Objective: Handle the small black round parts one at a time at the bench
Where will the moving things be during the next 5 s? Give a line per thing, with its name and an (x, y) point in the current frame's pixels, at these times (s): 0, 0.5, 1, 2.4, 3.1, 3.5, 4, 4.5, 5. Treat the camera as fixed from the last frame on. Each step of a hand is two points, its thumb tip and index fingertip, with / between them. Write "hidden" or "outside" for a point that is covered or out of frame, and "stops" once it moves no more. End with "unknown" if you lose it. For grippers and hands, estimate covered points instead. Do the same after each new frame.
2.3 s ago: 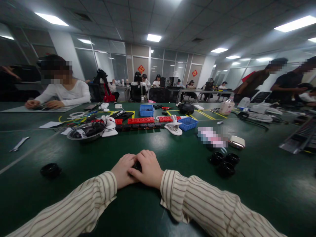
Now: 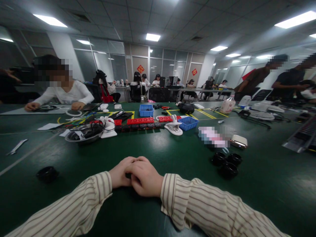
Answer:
small black round part: (130, 176) (135, 171) (131, 174) (134, 170) (133, 175) (135, 170) (131, 176) (135, 171) (133, 175)
right hand: (133, 178)/(125, 175) (129, 172)/(132, 164) (133, 179)/(128, 173) (129, 171)/(134, 163) (131, 178)/(128, 174) (129, 172)/(132, 158) (132, 180)/(126, 176) (127, 176)/(132, 163) (133, 179)/(128, 174)

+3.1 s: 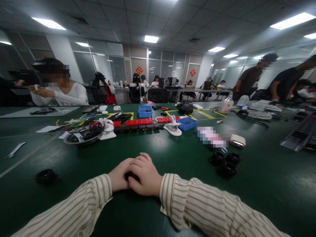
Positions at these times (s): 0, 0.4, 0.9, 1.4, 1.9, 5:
right hand: (130, 180)/(128, 176) (129, 173)/(131, 160) (131, 181)/(126, 178) (126, 178)/(131, 164) (132, 181)/(127, 175) (130, 180)/(130, 166)

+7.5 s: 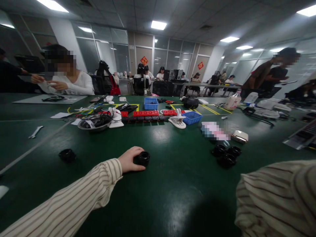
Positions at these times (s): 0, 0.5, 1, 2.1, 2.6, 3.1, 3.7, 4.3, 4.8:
small black round part: (142, 159) (142, 159) (141, 161) (141, 158) (140, 162) (141, 160) (142, 159) (137, 165) (143, 161)

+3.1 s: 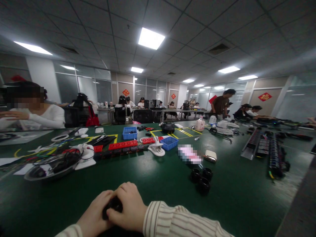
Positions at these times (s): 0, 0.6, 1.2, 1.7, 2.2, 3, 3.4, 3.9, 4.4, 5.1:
small black round part: (113, 208) (115, 207) (106, 219) (115, 209) (106, 217) (108, 215) (113, 212) (114, 211) (114, 212) (109, 221)
left hand: (114, 215)/(120, 201) (116, 217)/(118, 199) (113, 219)/(121, 202) (118, 220)/(120, 203) (115, 222)/(121, 210) (114, 220)/(118, 209) (116, 221)/(121, 195) (114, 222)/(118, 209) (116, 222)/(122, 199) (113, 227)/(123, 209)
right hand: (107, 216)/(113, 200) (104, 217)/(113, 198) (111, 223)/(107, 226) (107, 216)/(114, 201) (114, 220)/(109, 224) (114, 218)/(109, 217) (106, 223)/(107, 202) (110, 216)/(113, 207) (109, 220)/(108, 205) (114, 225)/(105, 224)

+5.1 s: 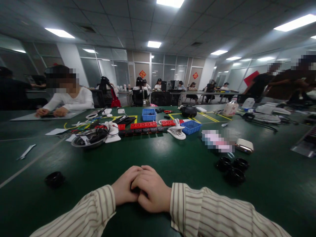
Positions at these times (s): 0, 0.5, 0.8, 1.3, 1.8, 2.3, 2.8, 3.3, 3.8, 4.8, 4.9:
small black round part: (136, 190) (140, 182) (137, 187) (140, 184) (136, 188) (140, 182) (136, 189) (140, 182) (136, 190) (137, 188) (137, 188)
left hand: (139, 194)/(147, 182) (143, 191)/(145, 177) (140, 192)/(144, 182) (141, 193)/(147, 175) (141, 193)/(146, 182) (144, 194)/(146, 174) (141, 193)/(147, 180) (143, 193)/(146, 174) (141, 195)/(147, 181) (141, 192)/(145, 180) (141, 192)/(147, 177)
right hand: (141, 195)/(133, 193) (135, 185)/(140, 177) (140, 188)/(136, 186) (135, 191)/(136, 179) (141, 193)/(135, 193) (132, 190)/(139, 176) (139, 194)/(135, 195) (134, 188)/(138, 177) (140, 195)/(133, 193) (142, 193)/(133, 189) (140, 193)/(133, 186)

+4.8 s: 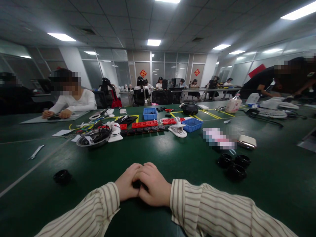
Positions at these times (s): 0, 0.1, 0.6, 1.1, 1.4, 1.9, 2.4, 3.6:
small black round part: (138, 184) (138, 184) (141, 181) (140, 182) (141, 178) (138, 183) (141, 178) (138, 184)
right hand: (143, 189)/(135, 185) (141, 189)/(134, 182) (139, 182)/(139, 176) (138, 187)/(135, 177) (136, 182)/(140, 174) (142, 188)/(134, 183) (138, 181)/(140, 174) (142, 187)/(138, 187)

